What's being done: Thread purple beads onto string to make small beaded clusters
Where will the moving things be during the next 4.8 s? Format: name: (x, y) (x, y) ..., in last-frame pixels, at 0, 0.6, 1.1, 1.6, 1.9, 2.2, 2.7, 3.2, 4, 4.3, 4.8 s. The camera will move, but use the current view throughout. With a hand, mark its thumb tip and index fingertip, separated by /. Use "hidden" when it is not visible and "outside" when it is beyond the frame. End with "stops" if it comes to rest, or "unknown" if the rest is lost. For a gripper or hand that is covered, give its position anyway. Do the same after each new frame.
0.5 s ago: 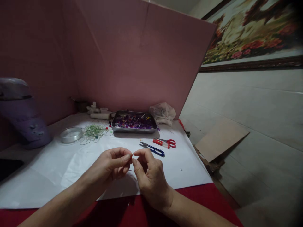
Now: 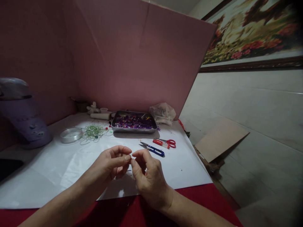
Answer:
thin orange string: (132, 158) (131, 158) (130, 157) (129, 159) (136, 166) (142, 151) (147, 152) (143, 166) (133, 156) (134, 156) (134, 151)
left hand: (134, 156)/(131, 153) (134, 154)/(130, 162) (131, 152)/(126, 163) (130, 152)/(128, 161) (138, 157)/(139, 153) (139, 161)/(138, 162) (136, 158)/(135, 159) (136, 154)/(132, 158) (132, 151)/(130, 156) (135, 156)/(129, 166) (132, 152)/(128, 162)
right hand: (133, 162)/(130, 160) (133, 162)/(129, 163) (133, 161)/(131, 163) (131, 159)/(130, 163) (134, 154)/(133, 157) (151, 137)/(151, 140) (169, 125)/(168, 127) (148, 139)/(147, 136) (138, 157)/(137, 160) (139, 156)/(136, 158) (137, 151)/(136, 161)

